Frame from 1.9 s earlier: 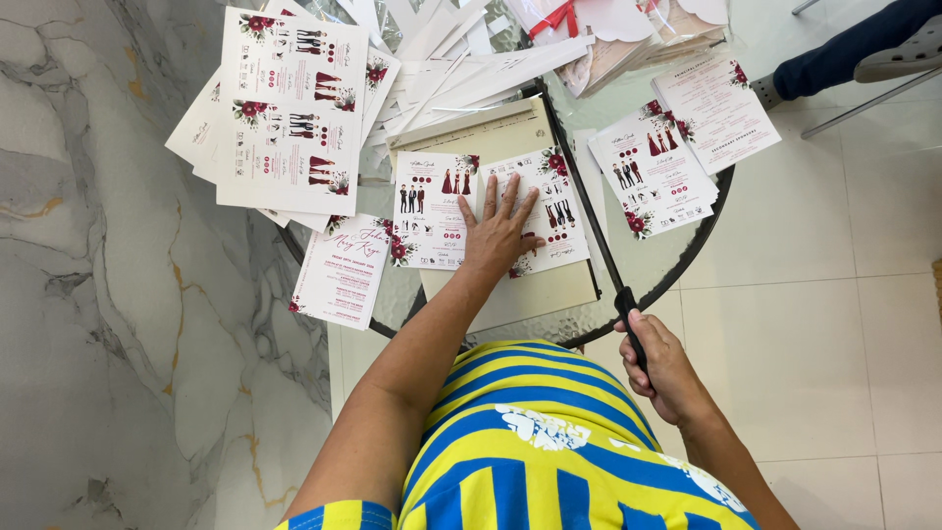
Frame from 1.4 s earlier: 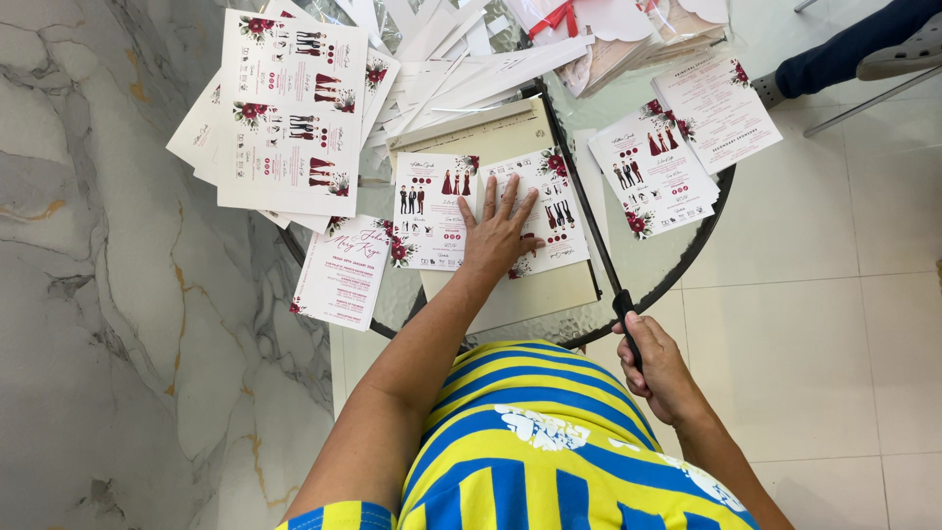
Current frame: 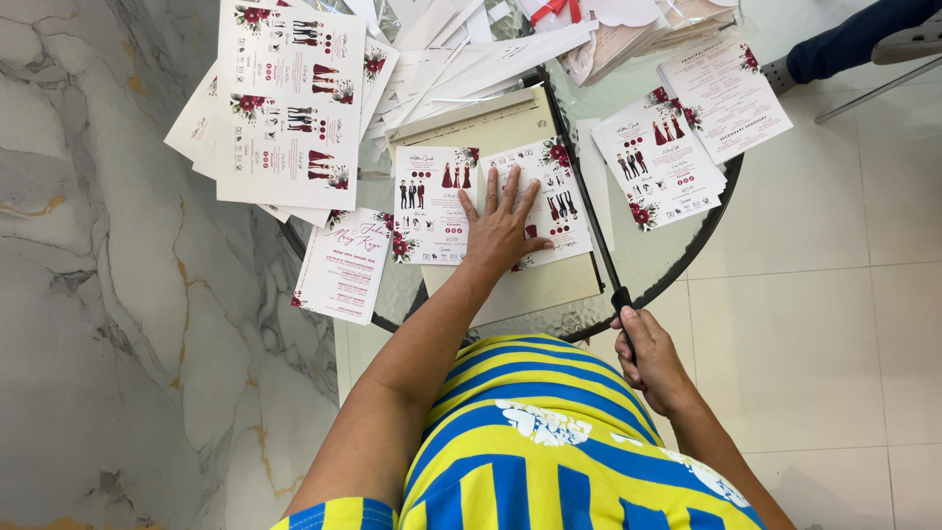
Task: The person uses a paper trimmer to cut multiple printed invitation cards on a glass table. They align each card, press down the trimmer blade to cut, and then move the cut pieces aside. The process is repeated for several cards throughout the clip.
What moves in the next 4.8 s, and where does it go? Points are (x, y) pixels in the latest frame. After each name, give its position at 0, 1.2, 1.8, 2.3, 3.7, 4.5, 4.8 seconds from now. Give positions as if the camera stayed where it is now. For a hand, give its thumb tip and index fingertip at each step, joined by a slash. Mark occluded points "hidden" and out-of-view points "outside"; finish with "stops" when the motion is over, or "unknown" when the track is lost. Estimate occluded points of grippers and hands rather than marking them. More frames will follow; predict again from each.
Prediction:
single floral attire guide card: (536, 205) (537, 204) (533, 197) (527, 182) (526, 173) stops
left hand: (554, 244)/(537, 181) (554, 244)/(538, 182) (549, 234)/(531, 174) (547, 219)/(527, 159) (561, 222)/(540, 167) stops
right hand: (630, 308)/(612, 324) (610, 307)/(603, 326) (631, 302)/(617, 325) (625, 305)/(613, 327) stops

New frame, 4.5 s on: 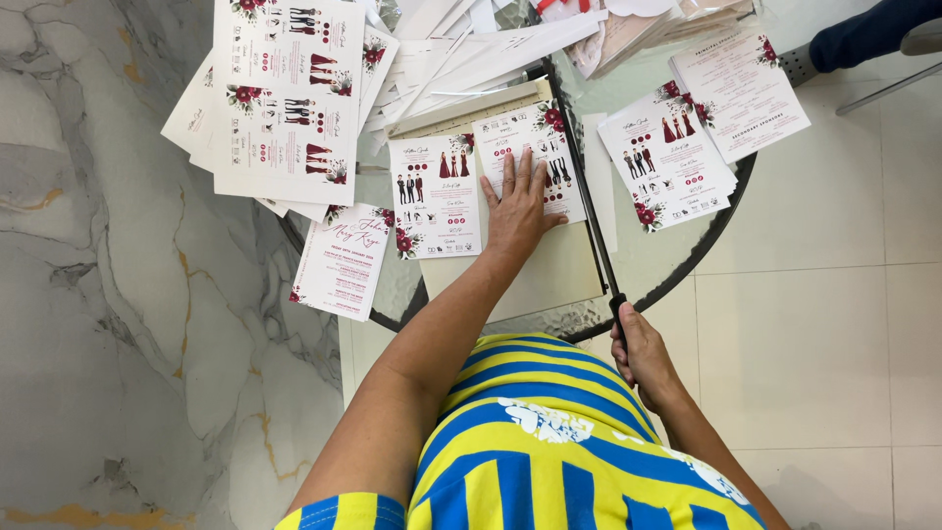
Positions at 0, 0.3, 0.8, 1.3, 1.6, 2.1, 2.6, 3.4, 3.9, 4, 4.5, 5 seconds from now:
single floral attire guide card: (530, 168) (531, 167) (531, 167) (530, 168) (530, 170) (528, 168) (523, 191) (575, 293) (562, 234) (568, 229) (572, 235) (550, 245)
single floral attire guide card: (436, 196) (436, 196) (436, 196) (436, 196) (436, 196) (436, 196) (436, 196) (436, 196) (434, 195) (435, 196) (513, 201) (557, 224)
left hand: (565, 219)/(544, 162) (568, 217)/(545, 160) (567, 217)/(545, 158) (565, 218)/(543, 161) (567, 219)/(543, 162) (566, 219)/(541, 160) (561, 279)/(555, 213) (565, 279)/(570, 293) (411, 227)/(374, 195) (414, 237)/(379, 205) (475, 249)/(462, 229) (509, 260)/(499, 251)
right hand: (629, 302)/(612, 335) (626, 303)/(610, 335) (614, 303)/(602, 332) (628, 305)/(611, 335) (626, 306)/(609, 337) (616, 302)/(604, 333) (608, 306)/(614, 327) (580, 242)/(581, 205) (594, 234)/(584, 217) (598, 231)/(589, 214) (594, 231)/(583, 223) (570, 246)/(571, 229)

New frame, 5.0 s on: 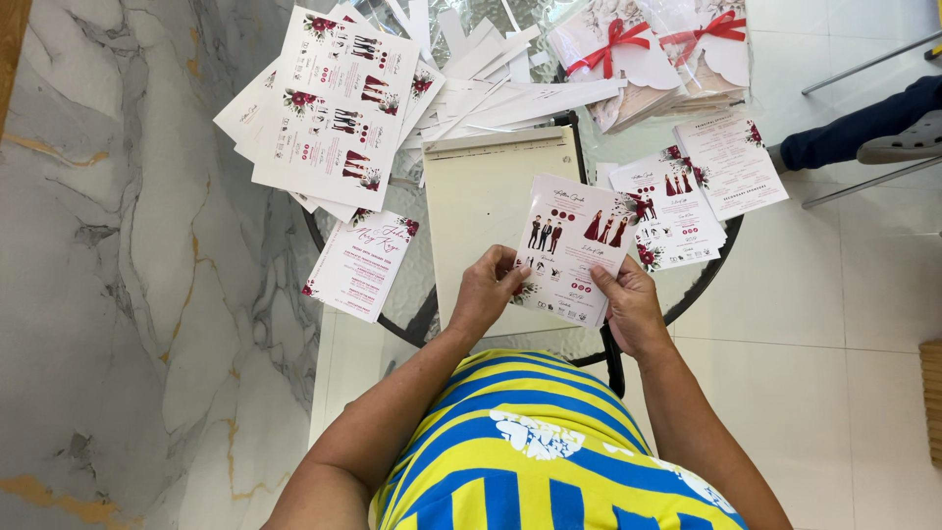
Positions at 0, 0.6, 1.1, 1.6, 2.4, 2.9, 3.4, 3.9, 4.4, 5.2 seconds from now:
single floral attire guide card: (571, 261) (543, 248) hidden hidden hidden hidden hidden hidden hidden hidden
single floral attire guide card: (574, 247) (537, 243) (596, 215) (665, 213) stops
sheet printed with two attire guide cards: (336, 109) (336, 109) (336, 109) (336, 109) (336, 109) (336, 109) (339, 115) (322, 111) (328, 120) (471, 247)
left hand: (531, 271)/(522, 263) (504, 262)/(505, 258) (487, 256)/(477, 237) (318, 270)/(276, 257) (367, 287)/(312, 262) (372, 256)/(337, 227) (365, 213)/(395, 190) (347, 179)/(367, 153) (354, 157)/(375, 133) (497, 275)/(509, 243)
right hand: (590, 262)/(591, 249) (583, 273)/(584, 262) (626, 259)/(639, 234) (696, 250)/(713, 225) (678, 240)/(707, 219) (681, 264)/(710, 244) (676, 298)/(696, 269) (675, 306)/(689, 278) (661, 317)/(672, 289) (595, 336)/(596, 351)

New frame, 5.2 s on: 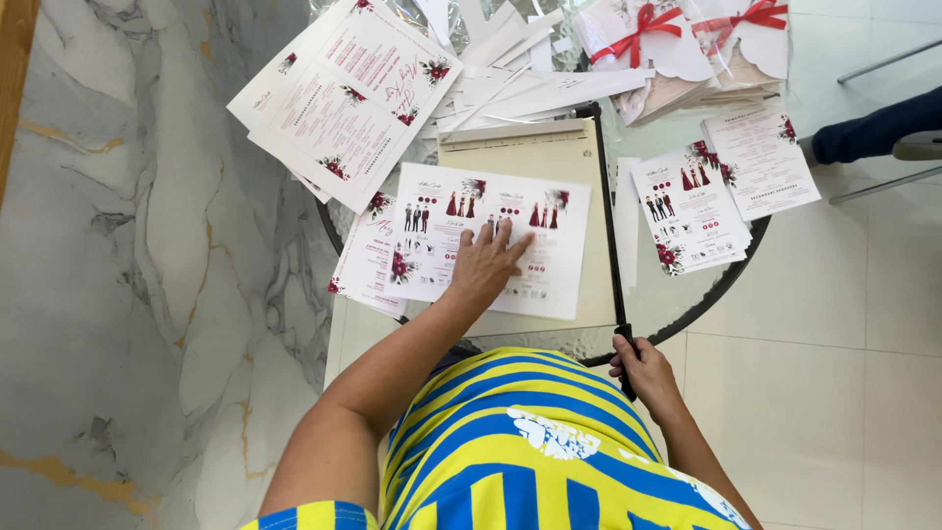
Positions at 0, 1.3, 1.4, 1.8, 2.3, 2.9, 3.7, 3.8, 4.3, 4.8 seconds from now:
black paper trimmer blade arm: (614, 262) (665, 262) (666, 262) (671, 261) (671, 261) (672, 264) (656, 266) stops
sheet printed with two attire guide cards: (489, 240) (532, 206) stops
left hand: (515, 270)/(529, 237) (577, 234)/(576, 187) (577, 233)/(576, 187) (578, 235)/(577, 185) (578, 235)/(578, 185) (579, 235)/(579, 185) (578, 237)/(579, 186) (579, 236)/(578, 186) (568, 252)/(558, 190) (569, 252)/(555, 193)
right hand: (615, 336)/(615, 351) (701, 312)/(675, 333) (704, 309)/(678, 330) (712, 304)/(685, 325) (712, 304)/(685, 325) (710, 308)/(683, 330) (687, 326)/(665, 343) stops

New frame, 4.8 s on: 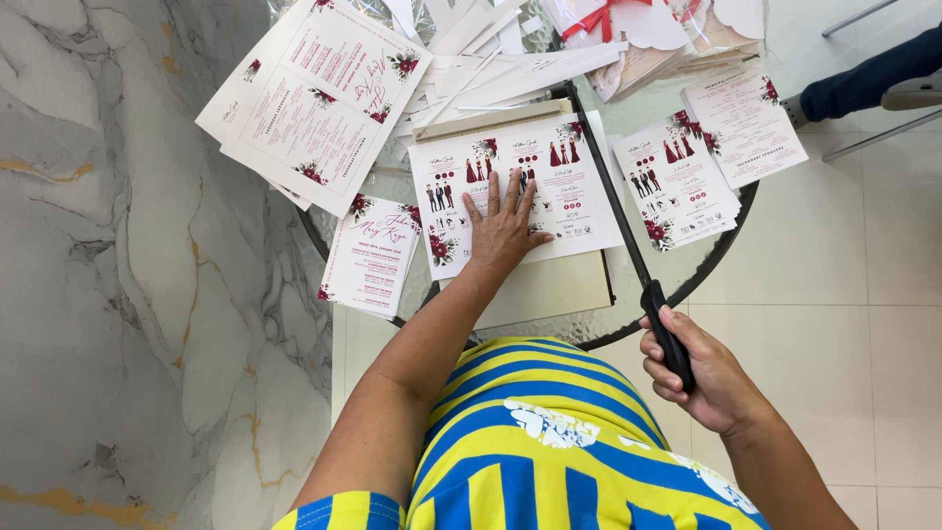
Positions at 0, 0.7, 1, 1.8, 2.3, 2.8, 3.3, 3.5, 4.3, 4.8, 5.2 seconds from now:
black paper trimmer blade arm: (633, 247) (615, 247) (609, 250) (601, 250) (627, 253) (655, 231) (657, 227) (659, 227) (645, 245) (642, 248) (641, 255)
sheet printed with two attire guide cards: (514, 194) (513, 195) (508, 195) (498, 198) (506, 229) (531, 223) (529, 211) stops
left hand: (552, 238)/(532, 180) (552, 239)/(532, 183) (551, 240)/(531, 184) (544, 239)/(529, 188) (508, 229)/(518, 201) (532, 246)/(517, 185) (526, 235)/(518, 174) (526, 234)/(521, 173) (528, 238)/(525, 176) (529, 239)/(525, 175) (534, 252)/(525, 185)
right hand: (664, 307)/(644, 327) (642, 319)/(627, 333) (629, 325)/(615, 337) (615, 324)/(608, 335) (665, 308)/(639, 328) (714, 263)/(673, 284) (717, 262)/(677, 283) (718, 265)/(679, 287) (689, 301)/(660, 317) (681, 311)/(653, 321) (677, 313)/(647, 324)

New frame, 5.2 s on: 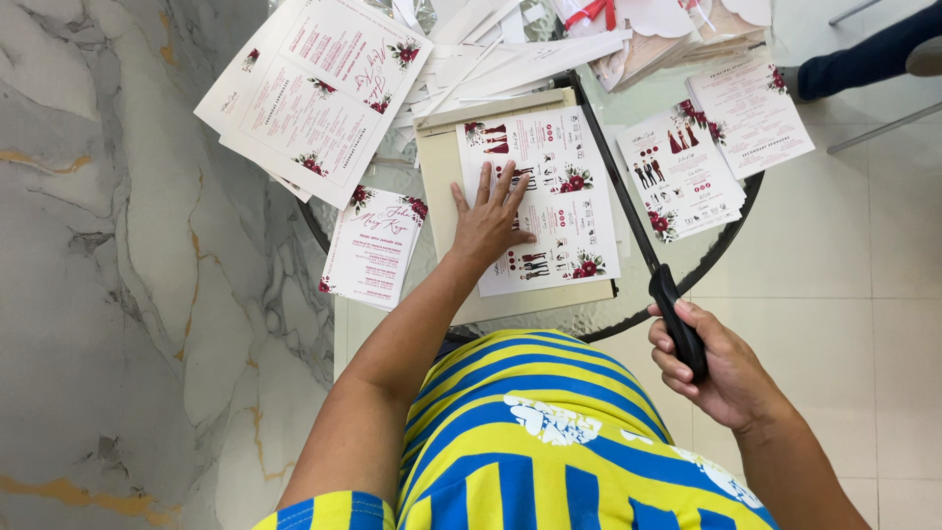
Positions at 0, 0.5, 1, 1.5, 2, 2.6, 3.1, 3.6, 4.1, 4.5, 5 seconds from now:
black paper trimmer blade arm: (645, 243) (644, 244) (643, 243) (633, 243) (617, 243) (611, 243) (609, 243) (607, 240) (607, 239) (623, 240) (633, 238)
sheet printed with two attire guide cards: (537, 200) (539, 200) (539, 201) (539, 201) (537, 200) (534, 201) (531, 204) (531, 204) (533, 206) (542, 197) (538, 174)
left hand: (536, 242)/(527, 174) (545, 255)/(527, 186) (545, 256)/(527, 188) (543, 257)/(527, 189) (541, 258)/(526, 190) (541, 258)/(525, 191) (527, 238)/(497, 179) (490, 244)/(449, 215) (488, 221)/(476, 206) (482, 215)/(474, 203) (481, 191)/(471, 179)
right hand: (681, 301)/(650, 312) (677, 304)/(650, 313) (675, 303)/(650, 314) (660, 303)/(643, 315) (639, 315)/(625, 325) (628, 318)/(617, 328) (626, 318)/(615, 329) (625, 316)/(614, 329) (627, 317)/(615, 330) (652, 305)/(636, 326) (668, 297)/(644, 319)

